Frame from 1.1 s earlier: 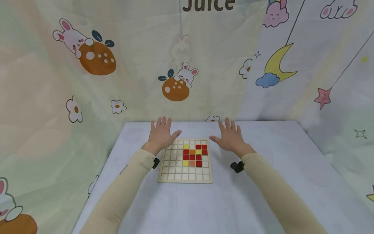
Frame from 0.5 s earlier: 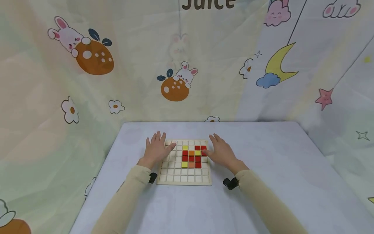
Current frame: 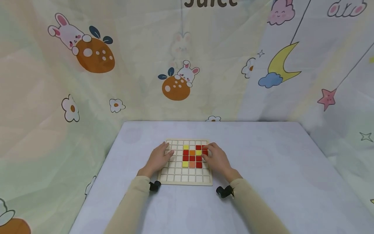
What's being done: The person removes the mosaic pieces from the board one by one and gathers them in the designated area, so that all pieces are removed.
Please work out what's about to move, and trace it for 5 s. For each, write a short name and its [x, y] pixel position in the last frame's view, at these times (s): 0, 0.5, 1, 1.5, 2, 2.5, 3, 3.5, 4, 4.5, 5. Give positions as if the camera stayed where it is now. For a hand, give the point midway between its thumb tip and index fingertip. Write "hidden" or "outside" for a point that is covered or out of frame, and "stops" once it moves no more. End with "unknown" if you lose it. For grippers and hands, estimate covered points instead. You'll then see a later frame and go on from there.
red square tile: [199, 165] [199, 165] [199, 165] [198, 165] [199, 165] [198, 165] [199, 165] [200, 165] [206, 155] [213, 151] [217, 150]
left hand: [172, 147] [171, 151] [168, 153] stops
right hand: [204, 153] [201, 160] [200, 164] [199, 167] [199, 168] [198, 168] [198, 167] [200, 166] [205, 157] [212, 152] [216, 151]

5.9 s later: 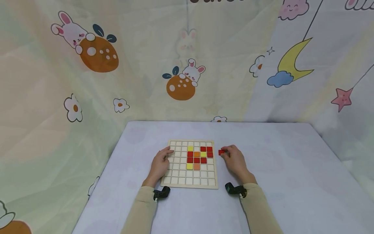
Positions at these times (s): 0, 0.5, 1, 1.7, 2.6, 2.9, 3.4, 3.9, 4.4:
red square tile: [210, 155] [210, 155] [210, 155] [210, 154] [210, 154] [210, 154] [213, 151] [221, 149] [229, 150]
right hand: [223, 153] [222, 152] [212, 155] [211, 156] [211, 156] [211, 155] [213, 152] [222, 150] [230, 151]

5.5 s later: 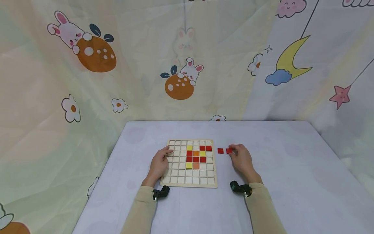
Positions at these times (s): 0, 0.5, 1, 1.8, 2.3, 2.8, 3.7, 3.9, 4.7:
right hand: [232, 151] [231, 151] [223, 151] [205, 158] [203, 160] [203, 159] [202, 161] [202, 161] [205, 158]

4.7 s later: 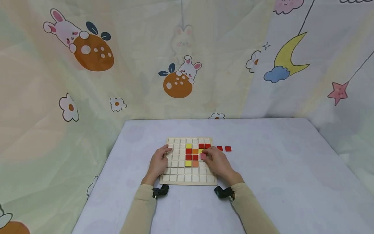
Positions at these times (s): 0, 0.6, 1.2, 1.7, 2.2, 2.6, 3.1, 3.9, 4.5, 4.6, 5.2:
red square tile: [203, 156] [216, 150] [226, 146] [232, 145] [236, 147] stops
right hand: [204, 156] [216, 150] [227, 147] [234, 146] [239, 147] [239, 149] [239, 149] [232, 147] [219, 149] [216, 150] [206, 153]

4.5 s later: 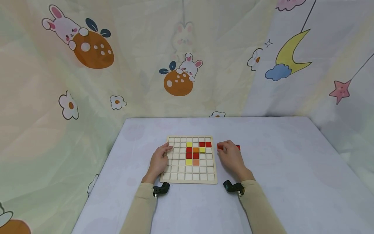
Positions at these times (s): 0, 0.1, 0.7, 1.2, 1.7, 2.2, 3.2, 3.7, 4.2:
right hand: [219, 148] [217, 149] [207, 151] stops

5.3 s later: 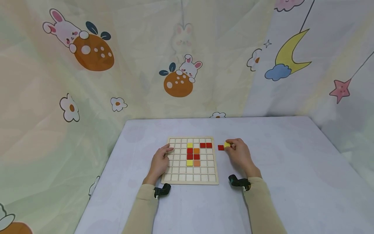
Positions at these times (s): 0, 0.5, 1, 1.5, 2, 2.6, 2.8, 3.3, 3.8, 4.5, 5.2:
yellow square tile: [227, 145] [236, 144] [244, 145] [246, 148] [247, 148] [247, 148] [247, 148] hidden hidden [247, 148] [247, 148]
right hand: [228, 145] [237, 144] [245, 145] [248, 148] [249, 148] [249, 148] [249, 148] [245, 145] [228, 146] [210, 152] [201, 160]

